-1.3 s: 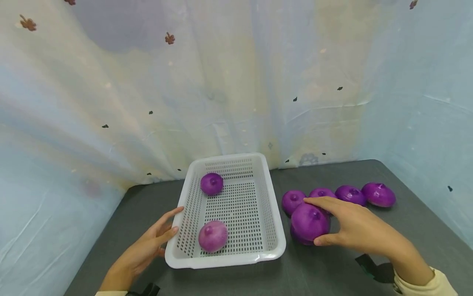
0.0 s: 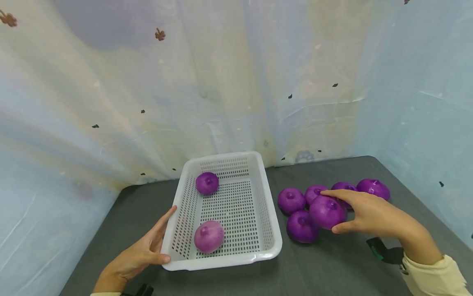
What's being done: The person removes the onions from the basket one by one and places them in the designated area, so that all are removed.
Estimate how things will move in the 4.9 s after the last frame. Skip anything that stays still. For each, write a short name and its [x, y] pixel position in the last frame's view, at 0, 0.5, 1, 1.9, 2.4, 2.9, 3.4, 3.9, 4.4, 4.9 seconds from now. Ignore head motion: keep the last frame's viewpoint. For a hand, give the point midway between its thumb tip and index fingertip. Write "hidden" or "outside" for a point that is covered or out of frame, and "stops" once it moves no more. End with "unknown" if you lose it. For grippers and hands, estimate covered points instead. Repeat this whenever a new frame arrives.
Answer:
purple onion: [327, 212] [335, 217] [335, 220] [334, 223] [336, 227] stops
light pink-purple onion: [209, 237] [209, 237] [209, 237] [209, 237] [209, 237] [209, 237] [209, 237] [207, 246] [210, 245] [218, 243]
right hand: [324, 213] [329, 219] [329, 222] [330, 225] [308, 219] [222, 229] [205, 235] [207, 245] [207, 247] [211, 246]

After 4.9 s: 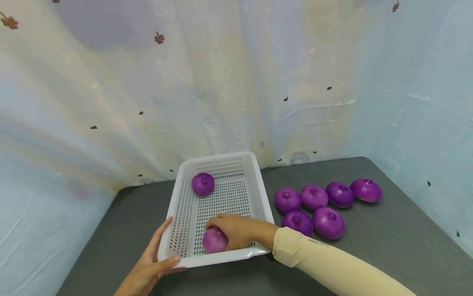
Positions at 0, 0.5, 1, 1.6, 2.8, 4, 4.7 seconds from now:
light pink-purple onion: [216, 241] [219, 232] [231, 223] [240, 227] [260, 233] [316, 210] [344, 206]
right hand: [208, 244] [213, 233] [226, 224] [234, 229] [255, 235] [311, 211] [341, 205]

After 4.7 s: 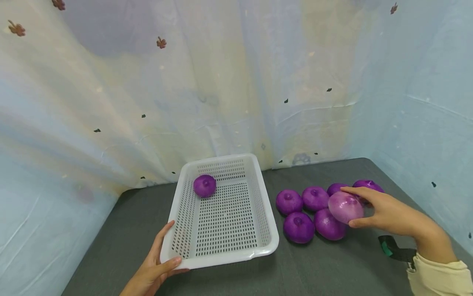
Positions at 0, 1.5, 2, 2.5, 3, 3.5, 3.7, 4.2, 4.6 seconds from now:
light pink-purple onion: [346, 207] [359, 217] stops
right hand: [343, 206] [354, 218] [357, 215] [353, 213] [354, 218] [353, 217] [353, 217] [332, 197] [252, 171]

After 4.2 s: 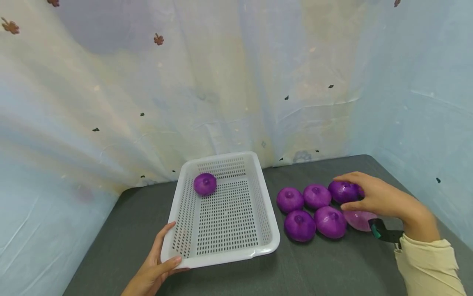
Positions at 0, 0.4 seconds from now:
right hand: [334, 195] [253, 170]

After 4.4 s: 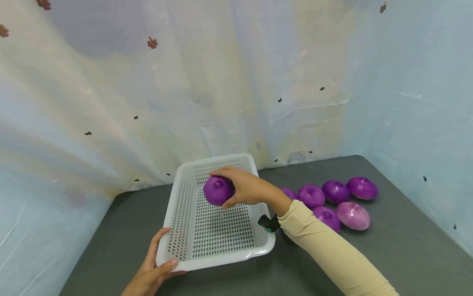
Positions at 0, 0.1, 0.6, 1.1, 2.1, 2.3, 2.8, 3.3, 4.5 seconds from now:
deep purple onion: [219, 190] [222, 191] [250, 197] [300, 207] [355, 201] [357, 201] [373, 198] [382, 204] [382, 210]
right hand: [213, 193] [217, 193] [243, 200] [294, 208] [349, 202] [351, 203] [369, 198] [377, 205] [379, 211]

